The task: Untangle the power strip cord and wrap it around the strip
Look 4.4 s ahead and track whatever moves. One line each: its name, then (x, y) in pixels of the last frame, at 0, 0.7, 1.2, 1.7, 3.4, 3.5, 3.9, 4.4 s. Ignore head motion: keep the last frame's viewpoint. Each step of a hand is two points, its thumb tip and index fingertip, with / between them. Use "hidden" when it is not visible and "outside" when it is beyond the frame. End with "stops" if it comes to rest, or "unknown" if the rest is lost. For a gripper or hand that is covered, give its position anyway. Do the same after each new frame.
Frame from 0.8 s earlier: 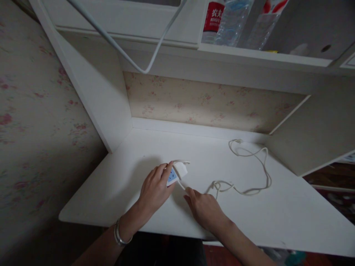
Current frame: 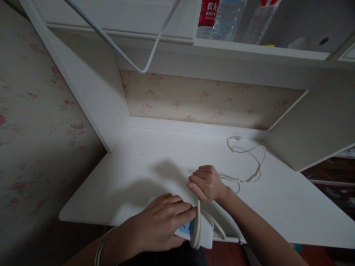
white power strip with blue sockets and cord: (182, 226) (171, 187) (150, 161) (164, 176) (172, 243) (169, 239) (158, 225) (184, 240)
left hand: (185, 237)/(195, 218) (175, 193)/(176, 172) (157, 165)/(152, 151) (163, 179)/(167, 166) (184, 245)/(189, 239) (181, 238)/(186, 232) (168, 224)/(176, 215) outside/(201, 241)
right hand: (188, 183)/(195, 187) (185, 190)/(184, 190) (184, 193)/(187, 192) (184, 195)/(188, 199) (207, 207)/(205, 211) (209, 206)/(206, 211) (201, 187)/(207, 190) (181, 174)/(178, 173)

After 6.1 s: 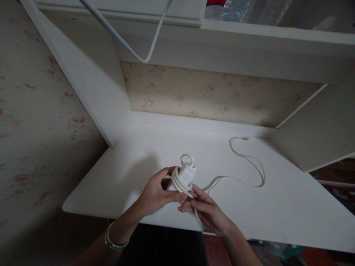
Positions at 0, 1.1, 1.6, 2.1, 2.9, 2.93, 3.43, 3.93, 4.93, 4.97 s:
white power strip with blue sockets and cord: (176, 185) (172, 182) (178, 188) (174, 181) (192, 232) (193, 232) (179, 194) (176, 178) (179, 195) (177, 189)
left hand: (187, 198)/(182, 172) (183, 185)/(181, 172) (187, 195)/(185, 171) (178, 186)/(178, 168) (194, 246)/(204, 219) (195, 247)/(204, 221) (185, 205)/(186, 184) (180, 183)/(178, 172) (185, 205)/(181, 188) (183, 198)/(179, 183)
right hand: (189, 199)/(183, 187) (183, 190)/(180, 194) (190, 194)/(187, 200) (190, 200)/(193, 203) (187, 186)/(207, 201) (186, 186)/(205, 202) (189, 200)/(191, 208) (193, 198)/(197, 202) (189, 181)/(192, 193) (190, 183)/(193, 194)

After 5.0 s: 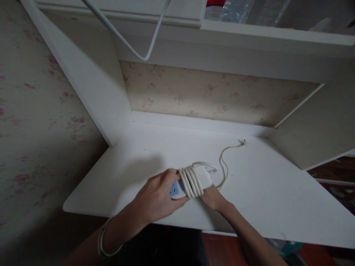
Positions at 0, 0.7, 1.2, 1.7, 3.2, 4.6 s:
white power strip with blue sockets and cord: (177, 188) (171, 175) (187, 214) (183, 200) (180, 180) (185, 192)
left hand: (184, 196)/(180, 181) (172, 181)/(173, 173) (185, 219)/(187, 205) (182, 209)/(181, 196) (179, 186)/(178, 177) (183, 201)/(184, 187)
right hand: (190, 181)/(193, 192) (189, 200)/(194, 206) (186, 180)/(195, 188) (188, 179)/(191, 191) (192, 179)/(195, 190) unknown

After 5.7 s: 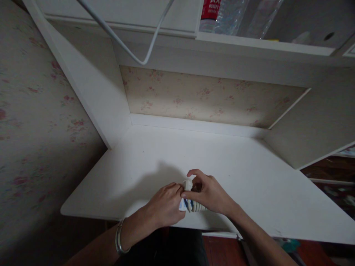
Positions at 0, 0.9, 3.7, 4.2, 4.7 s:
white power strip with blue sockets and cord: (186, 203) (186, 185) hidden (254, 154) (254, 154)
left hand: (180, 206)/(185, 201) (182, 193)/(182, 170) (176, 198)/(180, 199) stops
right hand: (185, 194)/(187, 177) (201, 189)/(198, 188) unknown

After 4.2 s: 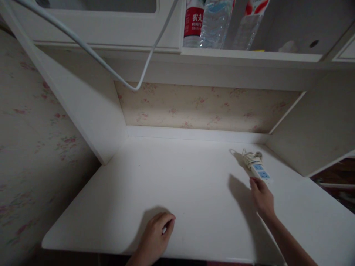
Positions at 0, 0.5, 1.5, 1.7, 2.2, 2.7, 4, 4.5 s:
left hand: (173, 221)/(178, 220) (174, 221)/(178, 222) (171, 213)/(172, 216) (168, 198)/(166, 201) (169, 182)/(159, 187) stops
right hand: (251, 181)/(250, 179) (188, 180)/(185, 181) (185, 185)/(182, 185) (186, 184)/(183, 184) stops

